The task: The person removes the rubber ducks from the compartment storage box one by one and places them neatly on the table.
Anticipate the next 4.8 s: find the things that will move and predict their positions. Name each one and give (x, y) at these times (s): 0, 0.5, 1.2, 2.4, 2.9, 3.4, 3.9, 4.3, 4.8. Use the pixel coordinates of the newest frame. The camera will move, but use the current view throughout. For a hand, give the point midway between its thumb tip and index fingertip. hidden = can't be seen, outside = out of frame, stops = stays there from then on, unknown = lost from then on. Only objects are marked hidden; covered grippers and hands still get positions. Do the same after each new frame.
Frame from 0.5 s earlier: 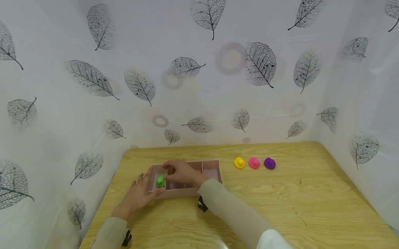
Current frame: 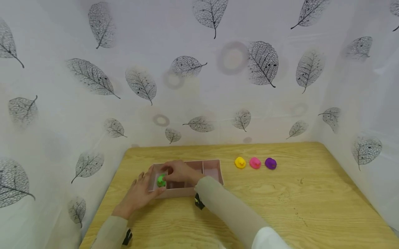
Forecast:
green rubber duck: (161, 181) (161, 180) (161, 181) (159, 176) (160, 171) (166, 170) (174, 165) (184, 162) (198, 157)
right hand: (161, 175) (159, 178) (159, 180) (156, 175) (158, 169) (163, 169) (170, 166) (181, 160) (194, 155)

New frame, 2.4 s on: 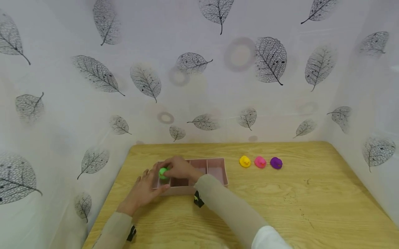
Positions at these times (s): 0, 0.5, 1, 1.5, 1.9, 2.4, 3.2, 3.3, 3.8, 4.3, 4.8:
green rubber duck: (163, 174) (164, 169) (170, 168) (178, 164) (188, 160) (202, 155) (225, 152) (228, 152) (245, 151) (266, 152) (283, 153)
right hand: (160, 173) (162, 167) (167, 167) (174, 164) (185, 158) (198, 154) (221, 153) (225, 153) (245, 150) (265, 151) (283, 152)

